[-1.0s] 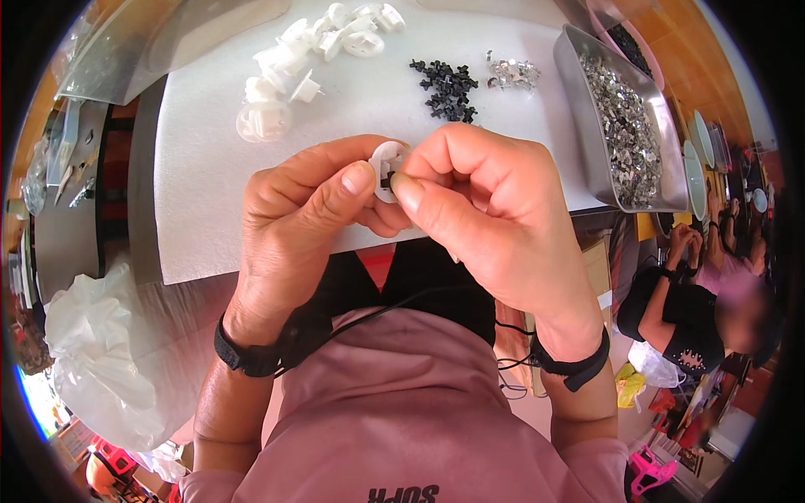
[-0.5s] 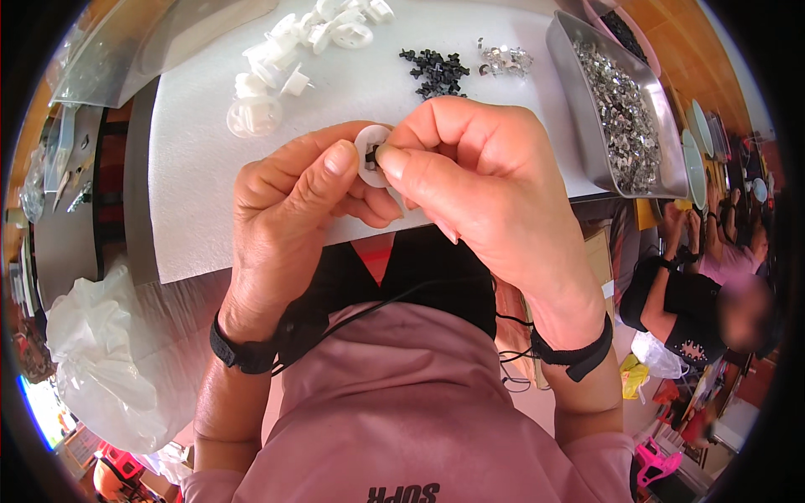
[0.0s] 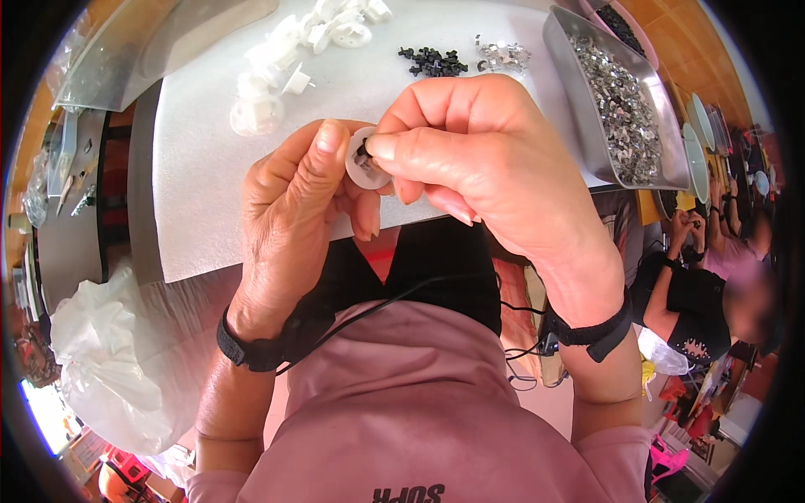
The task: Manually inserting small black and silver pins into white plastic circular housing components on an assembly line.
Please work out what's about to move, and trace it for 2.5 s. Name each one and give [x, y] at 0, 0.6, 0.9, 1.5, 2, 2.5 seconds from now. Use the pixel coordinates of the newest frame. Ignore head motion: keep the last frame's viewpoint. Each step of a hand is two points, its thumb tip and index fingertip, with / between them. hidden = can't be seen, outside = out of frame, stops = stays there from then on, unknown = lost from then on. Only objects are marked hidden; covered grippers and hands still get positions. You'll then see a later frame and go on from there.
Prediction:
left hand: [328, 115]/[384, 141] [327, 112]/[378, 138] [332, 114]/[377, 144] [342, 111]/[378, 143] [339, 105]/[378, 121] [338, 106]/[378, 135]
right hand: [394, 146]/[396, 174] [389, 151]/[384, 179] [382, 149]/[378, 176] [382, 147]/[394, 166] [376, 128]/[384, 133] [394, 139]/[374, 128]

